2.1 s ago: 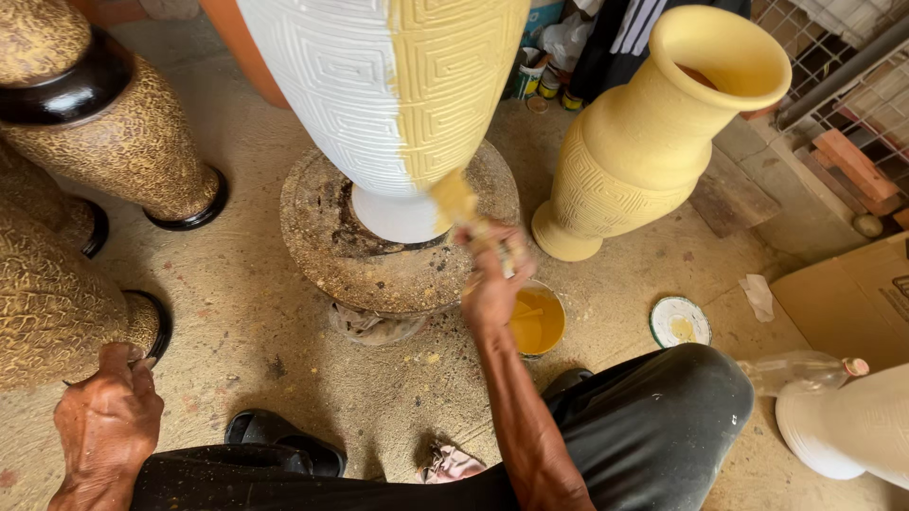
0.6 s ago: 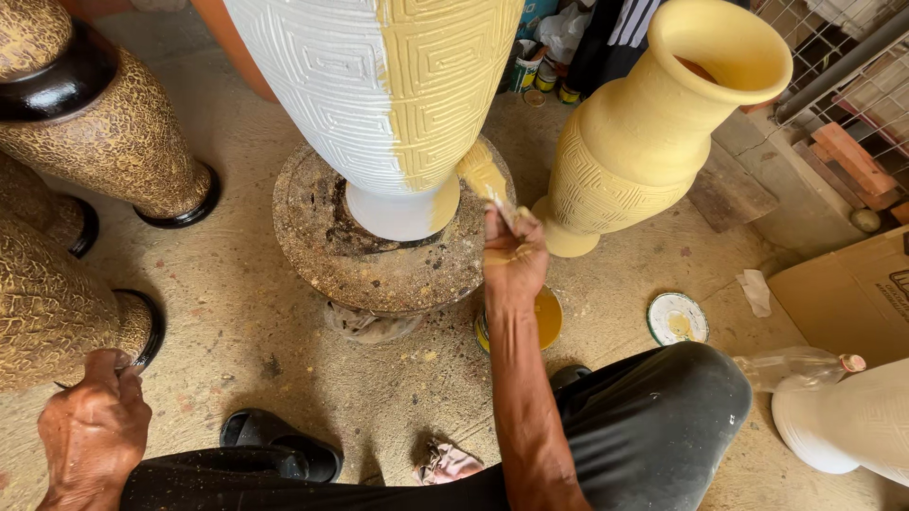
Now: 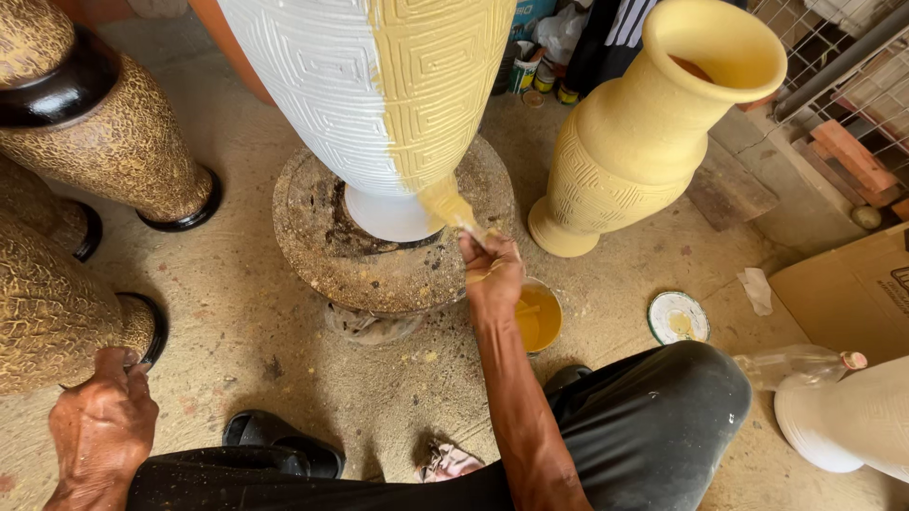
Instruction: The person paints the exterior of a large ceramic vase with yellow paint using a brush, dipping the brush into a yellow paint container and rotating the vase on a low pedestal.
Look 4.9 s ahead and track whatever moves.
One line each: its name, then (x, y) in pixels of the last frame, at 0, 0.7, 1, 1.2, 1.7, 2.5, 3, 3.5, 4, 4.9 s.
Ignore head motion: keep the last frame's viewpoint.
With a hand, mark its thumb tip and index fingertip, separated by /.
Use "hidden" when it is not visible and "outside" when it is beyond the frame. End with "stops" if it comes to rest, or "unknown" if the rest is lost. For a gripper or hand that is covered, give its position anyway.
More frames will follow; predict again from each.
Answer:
paintbrush: (460, 217) (443, 223) (498, 186) (439, 221) (441, 205) (424, 240) (458, 221) (557, 223) (532, 299) (529, 304)
left hand: (133, 376)/(119, 368) (135, 374)/(123, 362) (130, 368)/(124, 361) (139, 369)/(126, 360) (144, 373)/(132, 361) (133, 373)/(126, 362) (133, 367)/(129, 362) (134, 376)/(131, 373) (179, 380)/(166, 361) (328, 316)/(348, 287)
right hand: (487, 237)/(490, 231) (478, 245)/(475, 236) (521, 210)/(527, 209) (473, 247)/(470, 240) (470, 241)/(467, 229) (461, 248)/(463, 248) (494, 237)/(494, 236) (602, 244)/(594, 242) (541, 286)/(538, 288) (531, 292)/(532, 290)

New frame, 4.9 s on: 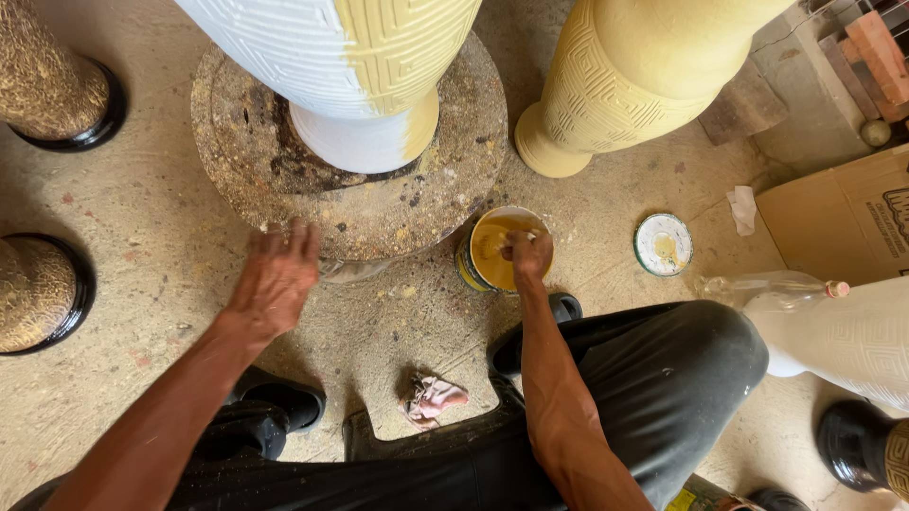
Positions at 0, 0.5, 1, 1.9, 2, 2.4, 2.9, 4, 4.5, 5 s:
paintbrush: (511, 243) (505, 243) (561, 221) (442, 150) (470, 127) (459, 126) (460, 134) (446, 135) (417, 148) (384, 175)
large white and yellow patterned vase: (348, 50) (335, 22) (333, 8) (334, 12) (317, 2) stops
left hand: (276, 270)/(299, 232) (325, 263)/(327, 222) (337, 264)/(335, 222) (342, 262)/(355, 224) (333, 272)/(353, 238) (231, 307)/(234, 281) (156, 306)/(144, 274) (150, 299)/(141, 291) (146, 299)/(140, 283) (151, 296)/(147, 285)
right hand: (514, 231)/(515, 228) (531, 228)/(536, 240) (612, 244)/(585, 244) (479, 163)/(481, 171) (504, 149)/(501, 149) (490, 141)/(484, 140) (496, 155)/(494, 154) (479, 153)/(478, 144) (442, 154)/(443, 158) (400, 188)/(396, 194)

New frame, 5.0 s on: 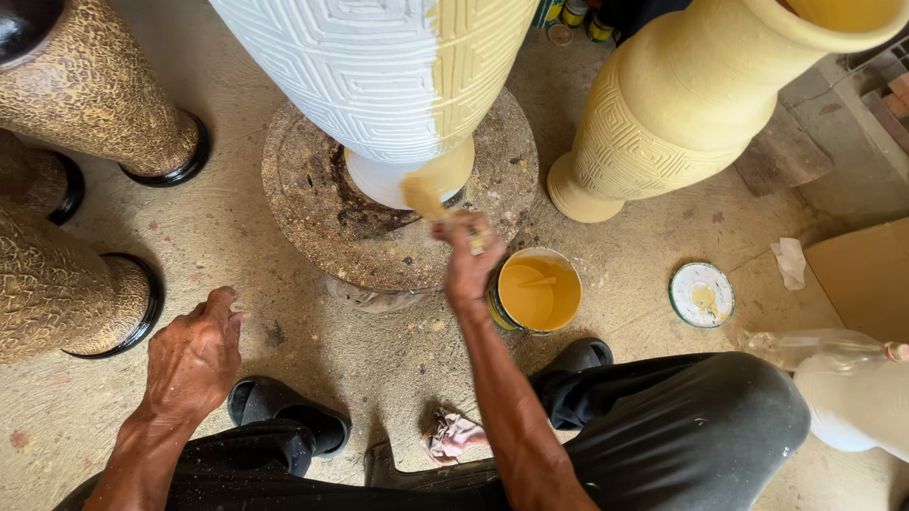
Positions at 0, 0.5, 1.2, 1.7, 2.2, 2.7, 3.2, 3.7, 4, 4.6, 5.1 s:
paintbrush: (439, 214) (418, 226) (560, 192) (437, 241) (474, 227) (501, 222) (447, 235) (504, 209) (524, 219) (606, 191) outside
large white and yellow patterned vase: (389, 74) (389, 74) outside (394, 45) (363, 59) (362, 56) (361, 55) (347, 55) (352, 42) outside outside
left hand: (234, 310)/(230, 300) (235, 295)/(234, 283) outside (450, 175)/(436, 150) (486, 232)/(477, 214) (501, 249)/(494, 235) (519, 260)/(513, 248) (550, 283)/(543, 273) (567, 284)/(561, 275) (617, 207)/(634, 207) unknown
right hand: (453, 227)/(448, 232) (433, 241)/(430, 239) (598, 221)/(598, 208) (467, 251)/(464, 247) (493, 245)/(495, 251) (537, 241)/(528, 236) (487, 239)/(473, 244) (532, 219)/(540, 229) (572, 242)/(558, 236) (666, 226)/(667, 203) outside

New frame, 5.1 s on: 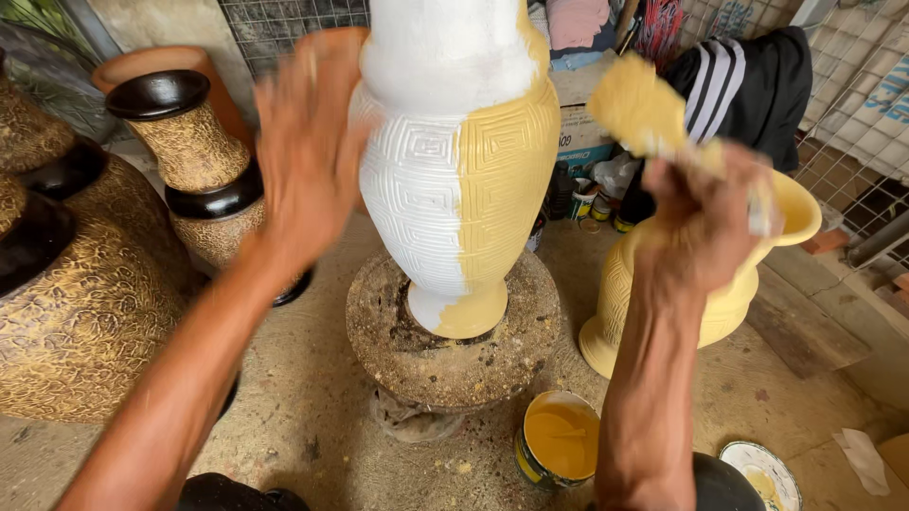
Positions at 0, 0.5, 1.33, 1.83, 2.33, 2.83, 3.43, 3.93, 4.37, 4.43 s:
paintbrush: (668, 135) (529, 7) outside (497, 60) (576, 34) (614, 22) (606, 37) (546, 63) (464, 90) (457, 94)
left hand: (375, 136)/(354, 74) (295, 353)/(262, 327) (258, 367)/(227, 339) (259, 366)/(228, 338) (261, 367)/(232, 339) (256, 369)/(228, 341) (252, 371)/(222, 343) (252, 370)/(228, 338) stops
right hand: (712, 165)/(713, 156) outside/(519, 10) (502, 14)/(496, 9) (493, 33)/(498, 31) (563, 30)/(569, 28) (644, 9)/(636, 5) (642, 16)/(642, 22) (624, 39)/(607, 49) (471, 99)/(487, 110) (499, 86)/(499, 95)

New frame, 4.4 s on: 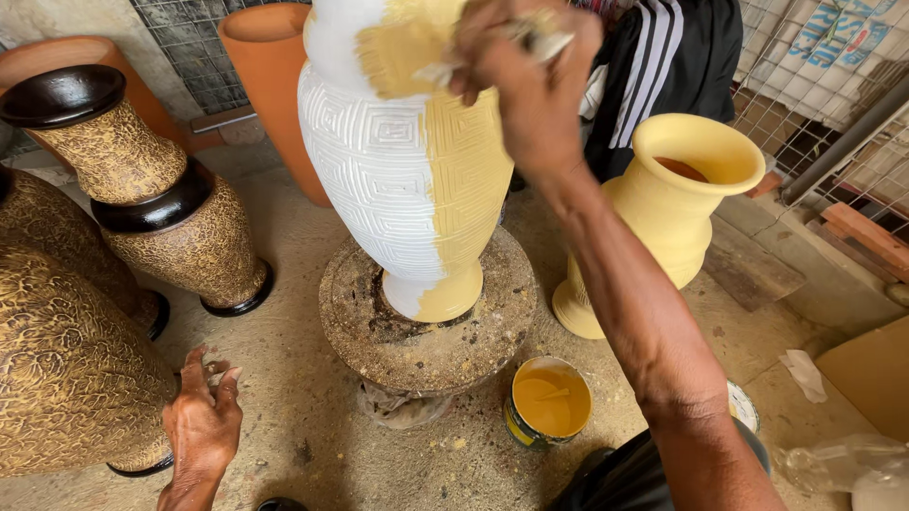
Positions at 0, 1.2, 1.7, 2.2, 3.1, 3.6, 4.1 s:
paintbrush: (438, 65) (517, 133) (646, 114) (714, 269) (652, 260) (656, 19) outside
large white and yellow patterned vase: (408, 139) (408, 139) (408, 139) (408, 139) (432, 140) (425, 127) (423, 128)
left hand: (230, 377)/(199, 348) (235, 377)/(207, 343) (291, 384)/(274, 366) (387, 451)/(386, 404) (392, 428)/(391, 379) (373, 416)/(373, 366) (383, 423)/(369, 366)
right hand: (483, 55)/(483, 65) (522, 126)/(531, 133) (708, 124)/(696, 126) (783, 294)/(760, 306) (714, 268)/(706, 274) (683, 40)/(675, 24) outside

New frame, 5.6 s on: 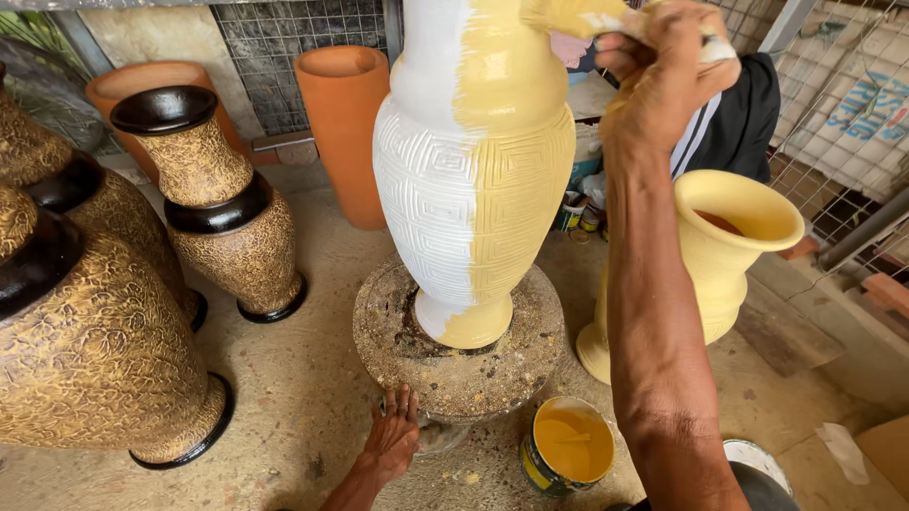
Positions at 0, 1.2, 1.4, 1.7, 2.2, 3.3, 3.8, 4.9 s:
paintbrush: (614, 20) (500, 161) (656, 160) (712, 350) (568, 423) (571, 423) (565, 430) (634, 292)
large white and yellow patterned vase: (473, 168) (450, 171) (468, 177) (470, 213) (460, 255) (465, 260) (457, 247) (472, 175)
left hand: (410, 445)/(410, 394) (444, 451)/(439, 402) (440, 450)/(444, 404) (459, 454)/(455, 402) (481, 456)/(465, 406) (463, 444)/(441, 401) (476, 447)/(448, 403) (429, 440)/(435, 398)
right hand: (673, 6)/(667, 6) (520, 174)/(519, 180) (698, 177)/(690, 173) (761, 354)/(750, 355) (574, 409)/(568, 411) (572, 413)/(573, 415) (568, 409)/(568, 417) (712, 309)/(694, 325)

